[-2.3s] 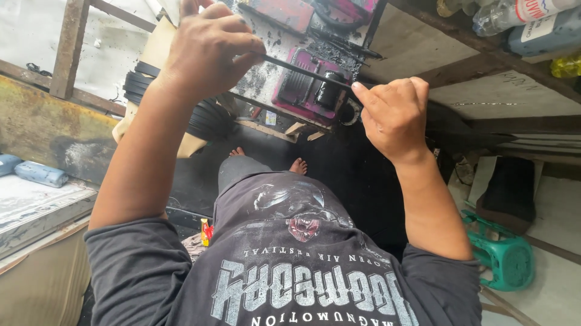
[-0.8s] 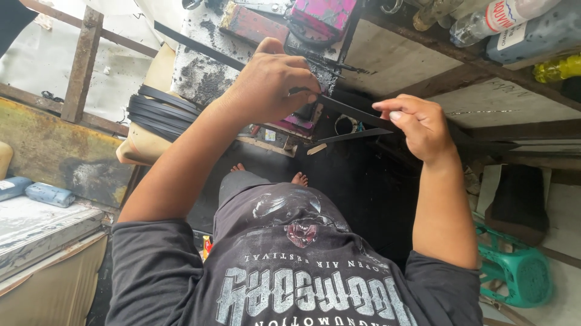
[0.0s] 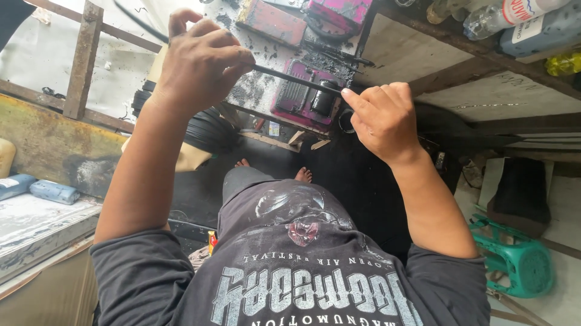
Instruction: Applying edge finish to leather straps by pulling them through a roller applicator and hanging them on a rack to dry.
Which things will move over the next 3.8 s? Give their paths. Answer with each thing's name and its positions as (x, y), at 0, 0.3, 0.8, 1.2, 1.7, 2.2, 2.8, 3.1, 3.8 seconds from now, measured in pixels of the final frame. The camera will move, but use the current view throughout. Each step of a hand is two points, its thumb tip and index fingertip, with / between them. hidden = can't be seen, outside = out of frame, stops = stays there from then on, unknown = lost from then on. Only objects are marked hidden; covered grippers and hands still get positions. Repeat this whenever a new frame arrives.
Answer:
black leather strap: (313, 85) (318, 89) (359, 105) (370, 111) (383, 111) (339, 90) (312, 87) (328, 94) (378, 111)
left hand: (248, 54)/(243, 69) (261, 63)/(253, 73) (304, 86)/(304, 89) (326, 86)/(329, 91) (347, 89)/(350, 93) (273, 69)/(277, 63) (237, 50)/(231, 67) (261, 63)/(255, 70) (321, 89)/(312, 99)
right hand: (367, 100)/(346, 94) (371, 104)/(350, 98) (418, 124)/(393, 116) (415, 132)/(407, 125) (426, 122)/(401, 111) (394, 108)/(380, 101) (374, 107)/(351, 98) (392, 114)/(370, 105) (438, 134)/(425, 127)

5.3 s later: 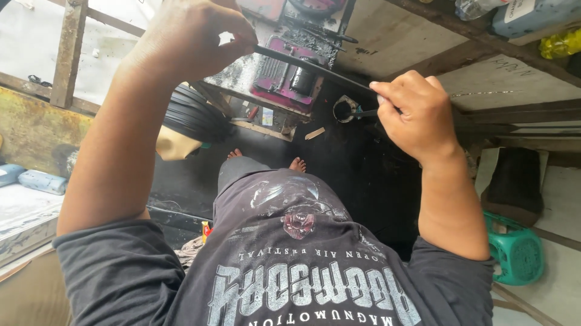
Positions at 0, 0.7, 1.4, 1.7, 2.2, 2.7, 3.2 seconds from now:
black leather strap: (327, 72) (347, 86) (414, 120) (448, 136) (469, 141) (465, 153) (470, 174)
left hand: (243, 41)/(246, 53) (275, 61)/(270, 67) (344, 85)/(341, 93) (374, 90)/(370, 92) (416, 106)/(413, 111) (438, 142)/(438, 132) (419, 164)/(428, 137)
right hand: (386, 94)/(372, 88) (404, 104)/(388, 96) (463, 140)/(455, 133) (492, 159)/(485, 151) (511, 160)/(485, 146) (483, 155)/(471, 144) (490, 178)/(482, 170)

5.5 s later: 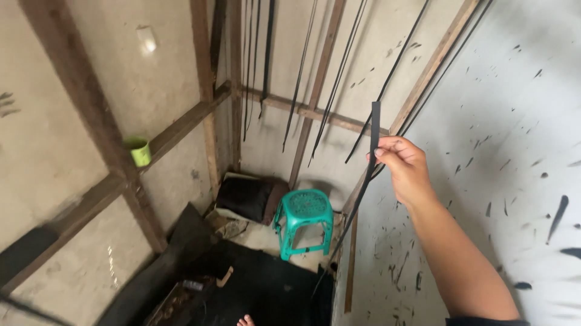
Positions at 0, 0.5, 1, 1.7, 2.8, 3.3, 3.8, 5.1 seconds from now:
black leather strap: (361, 195) (384, 130) (406, 104) (419, 82) (424, 54) (428, 48) (428, 46) (416, 45)
right hand: (375, 152)/(373, 142) (411, 83)/(412, 74) (438, 55)/(437, 49) (451, 31)/(450, 24) (457, 1)/outside outside outside (437, 27)/(424, 25)

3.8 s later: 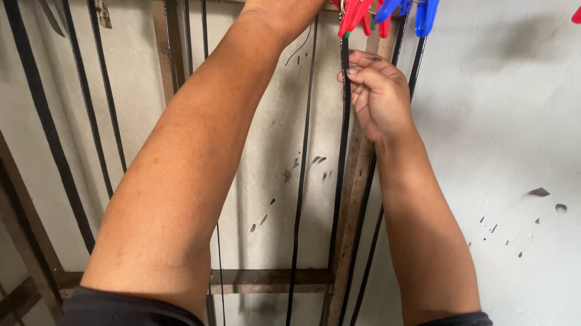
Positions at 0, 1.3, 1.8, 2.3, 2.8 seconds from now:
black leather strap: (340, 186) (317, 184) (308, 195) (295, 210) (295, 210)
right hand: (352, 74)/(352, 60) (338, 143)/(318, 143) (339, 148)/(308, 152) (334, 159)/(309, 170) (333, 189)/(303, 197)

